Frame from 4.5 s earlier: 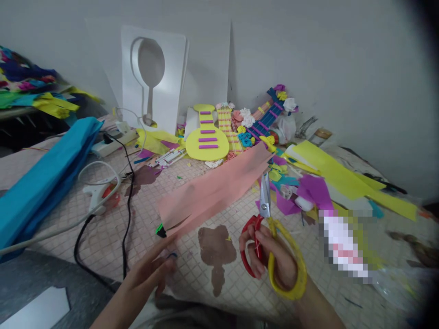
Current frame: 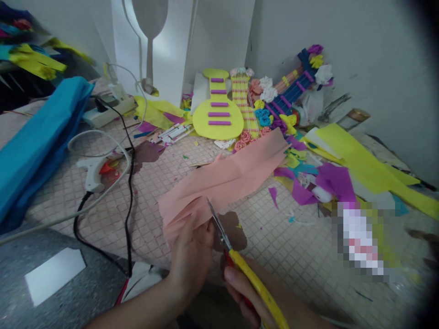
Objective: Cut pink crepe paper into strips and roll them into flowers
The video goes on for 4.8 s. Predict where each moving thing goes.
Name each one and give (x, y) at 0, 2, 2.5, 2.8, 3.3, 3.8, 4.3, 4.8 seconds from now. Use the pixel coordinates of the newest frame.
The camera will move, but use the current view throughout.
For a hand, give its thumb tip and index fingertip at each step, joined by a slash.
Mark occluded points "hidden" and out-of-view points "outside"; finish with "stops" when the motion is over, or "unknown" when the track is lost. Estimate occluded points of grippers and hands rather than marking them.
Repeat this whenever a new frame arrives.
left hand: (199, 209)/(210, 194) (196, 215)/(199, 194) (195, 213)/(201, 195) (194, 210)/(203, 198) (193, 213)/(203, 199) (196, 217)/(205, 200) (193, 215)/(206, 204) (193, 219)/(205, 206)
right hand: (223, 267)/(230, 284) (219, 258)/(227, 280) (219, 261)/(230, 282) (222, 259)/(231, 281) (219, 254)/(230, 278) (221, 253)/(229, 275) stops

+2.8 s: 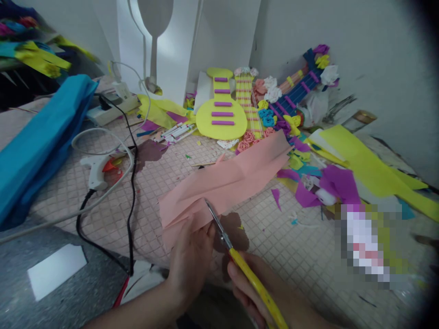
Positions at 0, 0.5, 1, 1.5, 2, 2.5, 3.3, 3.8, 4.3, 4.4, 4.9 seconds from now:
scissors with yellow and red handles: (232, 251) (231, 251) (232, 250) (232, 248) (232, 248) (233, 247) (266, 248) (294, 250) (326, 258) (328, 261) (314, 261)
long pink crepe paper sheet: (223, 182) (223, 182) (223, 182) (224, 181) (223, 181) (224, 181) (227, 185) (234, 204) (250, 226) (256, 227) (262, 222)
left hand: (196, 211)/(206, 198) (196, 214)/(205, 199) (198, 218)/(208, 200) (195, 215)/(208, 204) (195, 219)/(208, 207) (198, 215)/(212, 214) (209, 237)/(211, 215) (248, 256)/(255, 239) unknown
right hand: (225, 261)/(233, 283) (222, 255)/(232, 279) (223, 255)/(231, 277) (228, 254)/(233, 276) stops

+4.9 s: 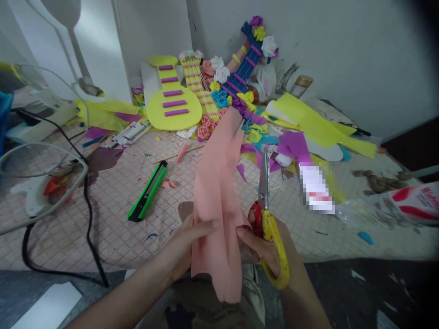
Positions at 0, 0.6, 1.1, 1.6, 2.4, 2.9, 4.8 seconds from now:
scissors with yellow and red handles: (265, 216) (261, 212) (260, 211) (260, 210) (259, 209) (258, 211) (301, 214)
long pink crepe paper sheet: (219, 196) (222, 185) (222, 186) (223, 186) (224, 185) (223, 185) (286, 111)
left hand: (222, 222)/(227, 206) (233, 225)/(234, 213) (234, 223)/(231, 211) (236, 224)/(234, 214) (237, 225)/(239, 216) (236, 224)/(236, 217) (332, 69)/(309, 78)
right hand: (237, 229)/(250, 227) (236, 233)/(248, 232) (236, 230)/(245, 230) (235, 230)/(246, 232) (235, 230)/(245, 232) (234, 232)/(245, 229) (281, 224)/(283, 222)

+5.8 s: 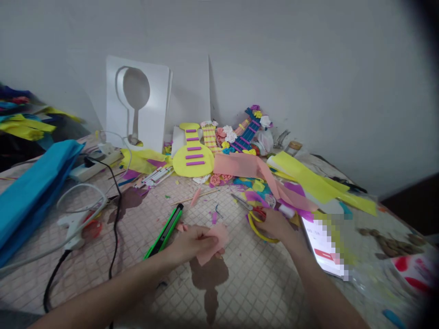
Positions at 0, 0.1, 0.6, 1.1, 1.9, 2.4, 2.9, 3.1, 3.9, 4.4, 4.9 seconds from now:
scissors with yellow and red handles: (255, 218) (255, 217) (259, 217) (259, 217) (259, 217) (259, 217) (259, 217) (259, 217) (254, 218) (238, 190) (237, 206)
small pink crepe paper piece: (212, 243) (212, 241) (221, 211) (212, 224) (220, 212) (223, 212) (218, 218) (216, 221) (209, 201) (210, 175) (217, 180)
left hand: (222, 239)/(224, 251) (221, 236)/(223, 247) (226, 209)/(229, 218) (219, 217)/(222, 226) (215, 211)/(214, 220) (217, 219)/(219, 213) (219, 221)/(218, 221) (220, 217)/(219, 224) (212, 196)/(214, 206) (214, 168)/(214, 178) (220, 175)/(217, 189)
right hand: (256, 222)/(260, 219) (258, 219)/(262, 219) (237, 192)/(234, 191) (226, 212)/(224, 207) (236, 213)/(230, 208) (232, 211)/(230, 209) (224, 218)/(224, 220) (224, 217)/(223, 221) (258, 222)/(258, 214) (239, 201)/(237, 195) (238, 216)/(227, 208)

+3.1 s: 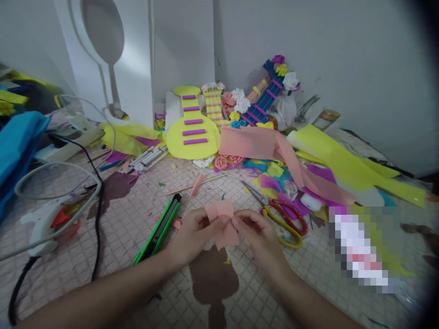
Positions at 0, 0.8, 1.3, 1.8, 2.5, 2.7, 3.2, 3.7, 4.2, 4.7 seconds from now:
scissors with yellow and red handles: (274, 212) (269, 211) (260, 185) (254, 206) (247, 211) stops
small pink crepe paper piece: (223, 222) (213, 196) (214, 163) (226, 170) (227, 176) stops
left hand: (228, 218)/(226, 225) (217, 190)/(219, 203) (222, 150)/(221, 167) (231, 162)/(225, 184) (231, 166)/(225, 185) stops
right hand: (234, 218)/(232, 221) (275, 217)/(275, 207) (263, 207)/(256, 191) (258, 226)/(237, 204) (242, 233)/(232, 210) (243, 235)/(232, 208) (245, 233)/(231, 210) (244, 233)/(234, 212) (239, 234)/(233, 212) (238, 227)/(234, 213)

